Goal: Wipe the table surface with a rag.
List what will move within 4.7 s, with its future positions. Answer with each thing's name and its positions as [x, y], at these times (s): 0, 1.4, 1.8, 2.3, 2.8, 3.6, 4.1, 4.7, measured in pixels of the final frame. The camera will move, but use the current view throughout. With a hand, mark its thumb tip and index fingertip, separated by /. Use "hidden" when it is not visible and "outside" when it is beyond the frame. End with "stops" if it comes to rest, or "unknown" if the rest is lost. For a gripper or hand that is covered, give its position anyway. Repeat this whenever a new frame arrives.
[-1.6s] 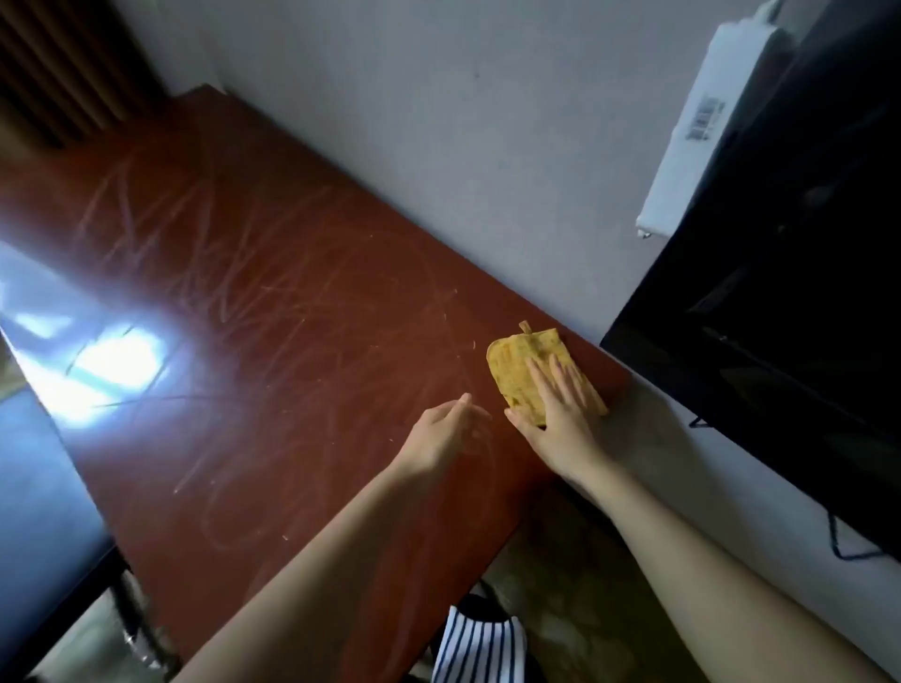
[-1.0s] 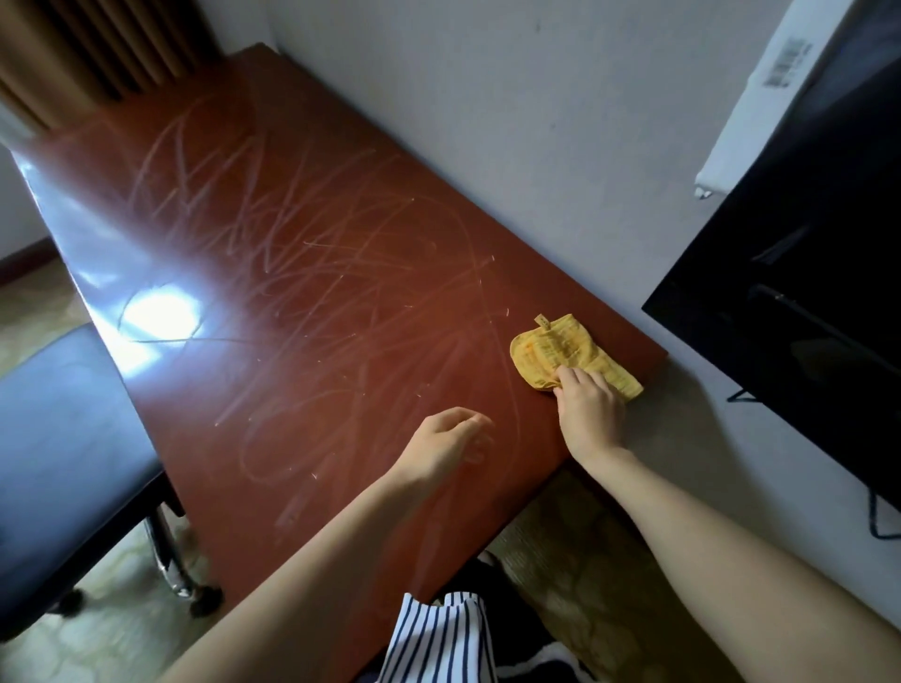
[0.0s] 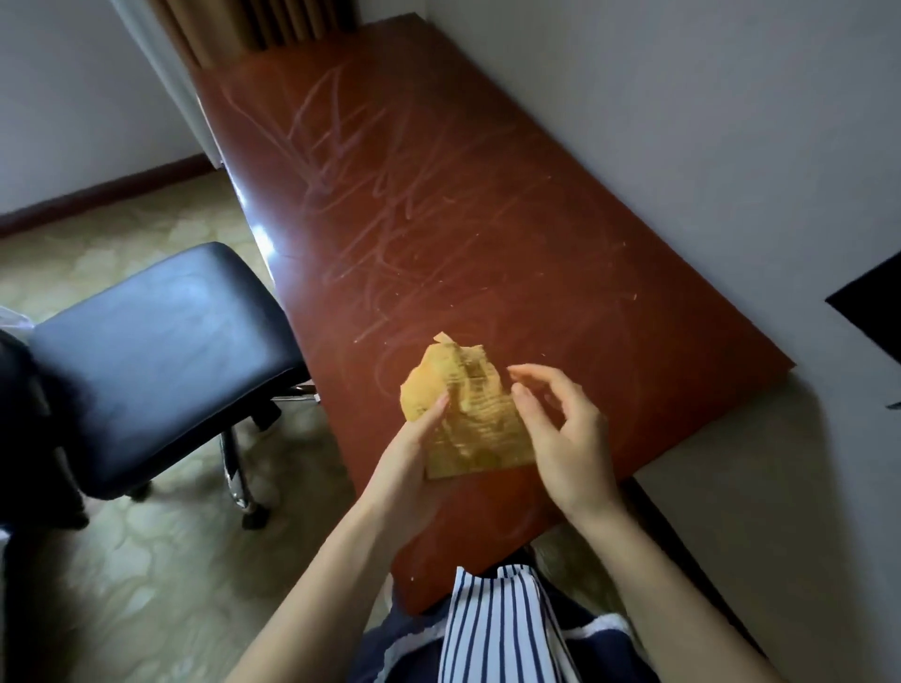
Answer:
yellow rag: [465, 408] [549, 415] [523, 415] [540, 487] [478, 399] [556, 466] [631, 351] [491, 511]
left hand: [453, 395]/[466, 397] [438, 472]/[447, 462] [426, 532]/[386, 499] [452, 546]/[362, 502] [381, 578]/[343, 520] [438, 545]/[372, 488] [498, 526]/[393, 489] [449, 510]/[378, 484]
right hand: [514, 380]/[506, 368] [538, 457]/[530, 421] [499, 433]/[497, 403] [545, 515]/[520, 499] [465, 415]/[448, 389] [566, 496]/[530, 475] [616, 356]/[607, 330] [496, 549]/[460, 527]

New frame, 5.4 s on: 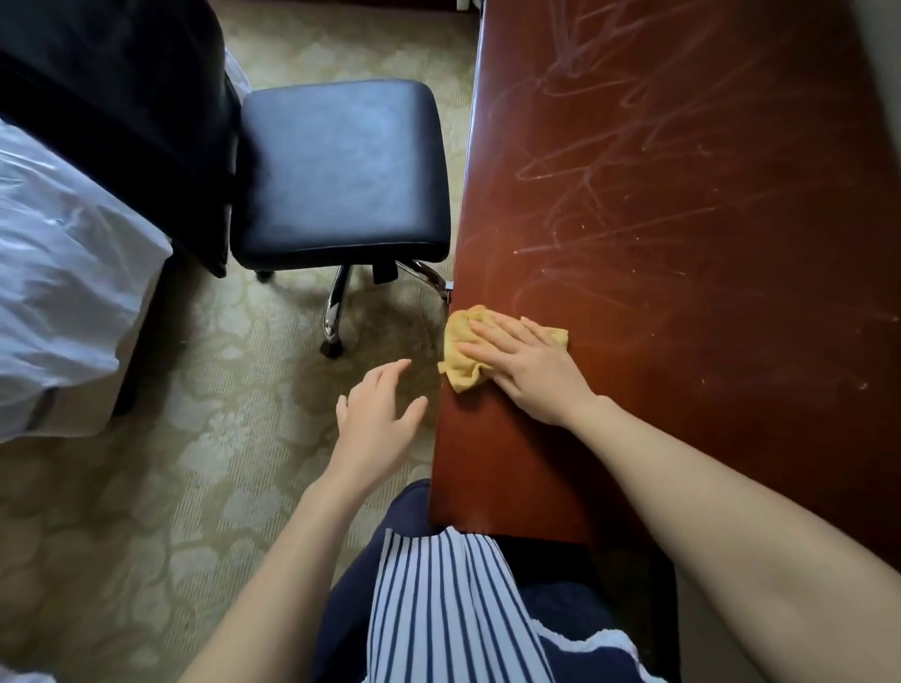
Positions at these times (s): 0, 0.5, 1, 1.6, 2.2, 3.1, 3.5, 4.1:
yellow rag: [489, 345] [565, 372] [844, 409] [801, 389] outside [761, 417] [826, 498] [831, 320]
left hand: [420, 390]/[406, 351] [536, 392]/[509, 350] [679, 441]/[627, 357] [673, 427]/[633, 358] [685, 468]/[687, 387] [685, 443]/[689, 388] [689, 435]/[693, 387] [639, 443]/[628, 384]
right hand: [485, 365]/[461, 339] [561, 405]/[537, 374] [822, 420]/[829, 383] [772, 396]/[778, 359] outside [733, 430]/[731, 393] [805, 510]/[818, 466] [803, 317]/[814, 288]

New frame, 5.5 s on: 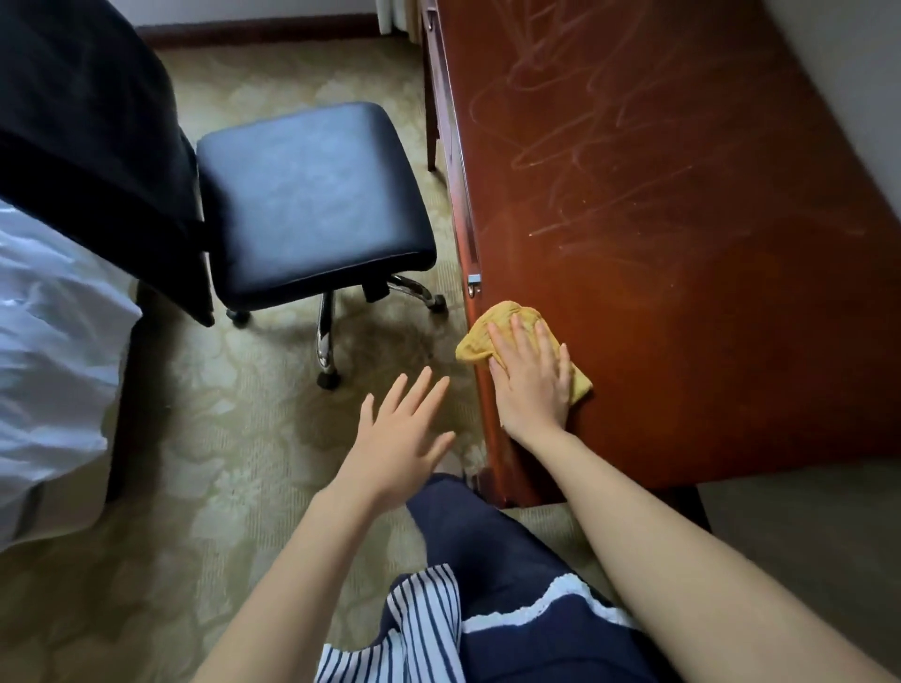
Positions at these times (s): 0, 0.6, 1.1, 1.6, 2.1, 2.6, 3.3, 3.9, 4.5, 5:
yellow rag: [515, 346] [490, 196] [535, 273] [638, 399] [668, 256] [557, 304] [624, 225] [562, 293] [719, 371] [553, 343]
left hand: [451, 424]/[443, 368] [435, 258]/[446, 214] [456, 235]/[491, 204] [494, 275]/[511, 192] [494, 278]/[512, 192] [494, 277]/[513, 191] [485, 264]/[516, 190] [481, 272]/[511, 189] [494, 284]/[512, 192] [515, 293]/[542, 209]
right hand: [491, 356]/[495, 318] [469, 195]/[480, 171] [512, 267]/[540, 255] [617, 383]/[656, 384] [647, 244]/[669, 232] [537, 319]/[535, 284] [599, 220]/[620, 204] [540, 309]/[541, 273] [700, 350]/[731, 345] [527, 347]/[537, 318]

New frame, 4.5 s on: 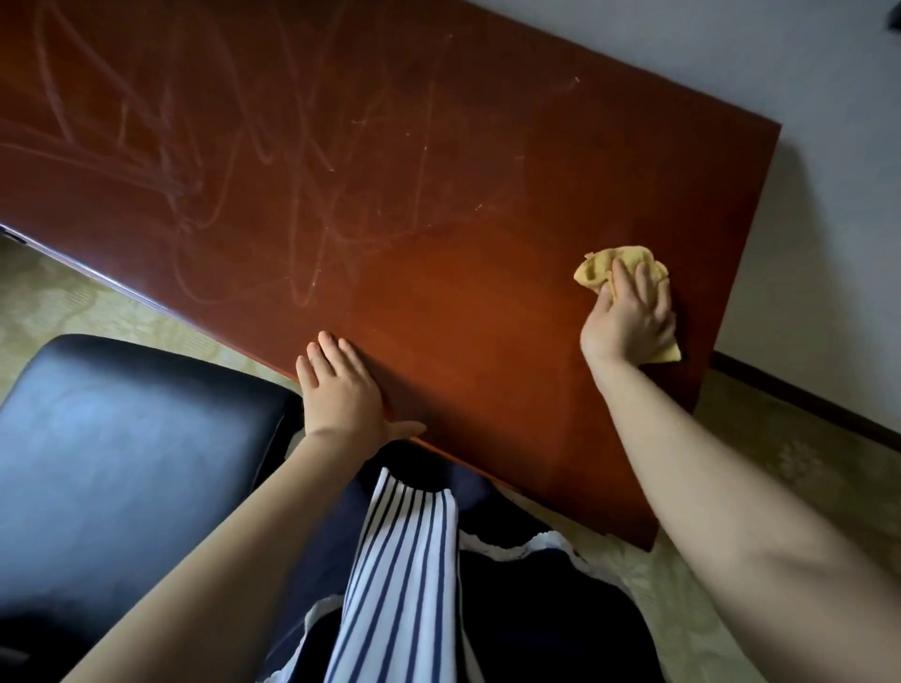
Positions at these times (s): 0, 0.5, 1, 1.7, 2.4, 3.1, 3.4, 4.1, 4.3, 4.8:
yellow rag: [631, 290] [522, 411] [640, 417] [606, 392] [554, 224] [488, 266] [570, 291] [706, 121] [649, 89] [552, 132]
left hand: [424, 423]/[336, 334] [446, 408]/[379, 320] [508, 426]/[460, 336] [512, 409]/[462, 332] [468, 304]/[444, 261] [445, 249]/[431, 207] [527, 227]/[511, 196] [540, 166]/[520, 131] [537, 165]/[515, 125] [537, 158]/[512, 115]
right hand: [604, 289]/[613, 261] [509, 437]/[489, 410] [644, 438]/[625, 404] [588, 416]/[575, 382] [551, 242]/[527, 217] [482, 288]/[458, 267] [564, 307]/[541, 292] [684, 125]/[690, 103] [630, 91]/[633, 68] [540, 149]/[523, 132]

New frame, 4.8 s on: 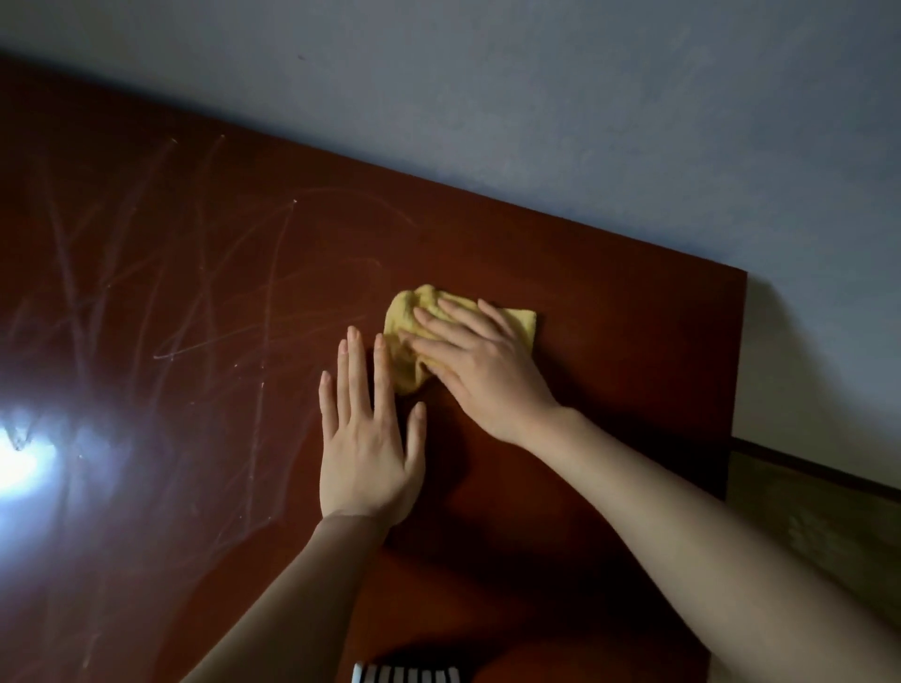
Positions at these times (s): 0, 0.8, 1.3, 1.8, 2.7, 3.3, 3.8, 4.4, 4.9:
yellow rag: [443, 331] [633, 259] [376, 246] [589, 350] [661, 359] [529, 406] [465, 223] [505, 431] [653, 361]
left hand: [418, 398]/[376, 334] [423, 401]/[395, 339] [416, 393]/[388, 333] [416, 396]/[394, 333] [420, 396]/[395, 336] [419, 397]/[391, 337] [414, 398]/[384, 340] [424, 408]/[419, 350] [431, 405]/[427, 359]
right hand: [429, 361]/[405, 333] [615, 268]/[606, 233] [359, 267]/[329, 242] [575, 377]/[557, 334] [635, 380]/[635, 334] [517, 433]/[492, 393] [447, 241]/[433, 205] [479, 459]/[464, 416] [647, 386]/[633, 343]

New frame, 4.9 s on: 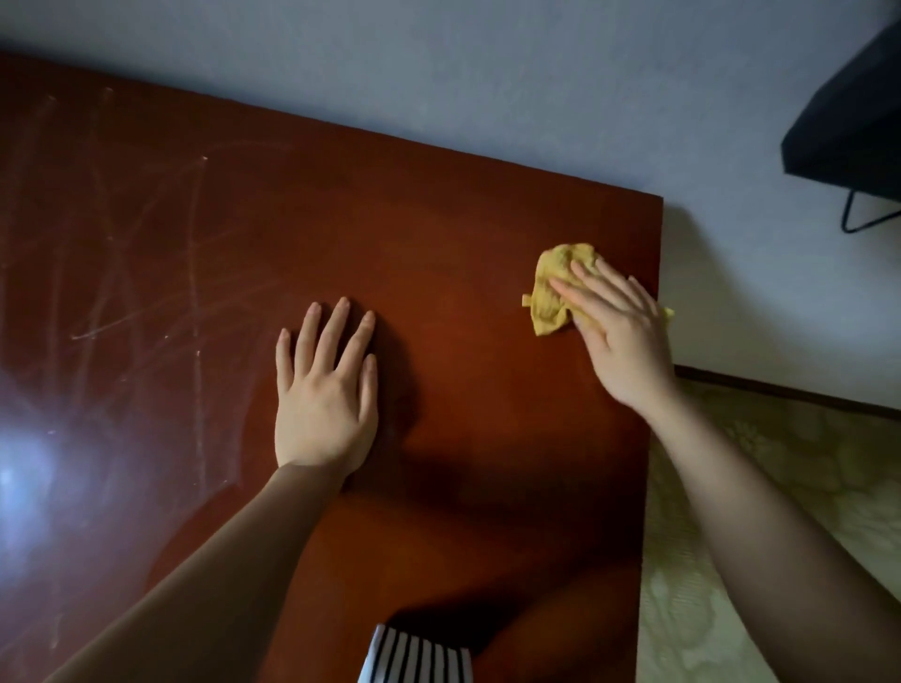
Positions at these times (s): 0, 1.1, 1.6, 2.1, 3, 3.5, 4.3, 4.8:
yellow rag: [579, 289] [585, 424] [556, 644] outside outside outside outside outside
left hand: [371, 351]/[365, 310] [400, 511]/[381, 417] outside/[288, 654] outside outside outside outside outside
right hand: [575, 312]/[559, 274] [579, 456]/[567, 408] [531, 662]/[529, 611] outside outside outside outside outside

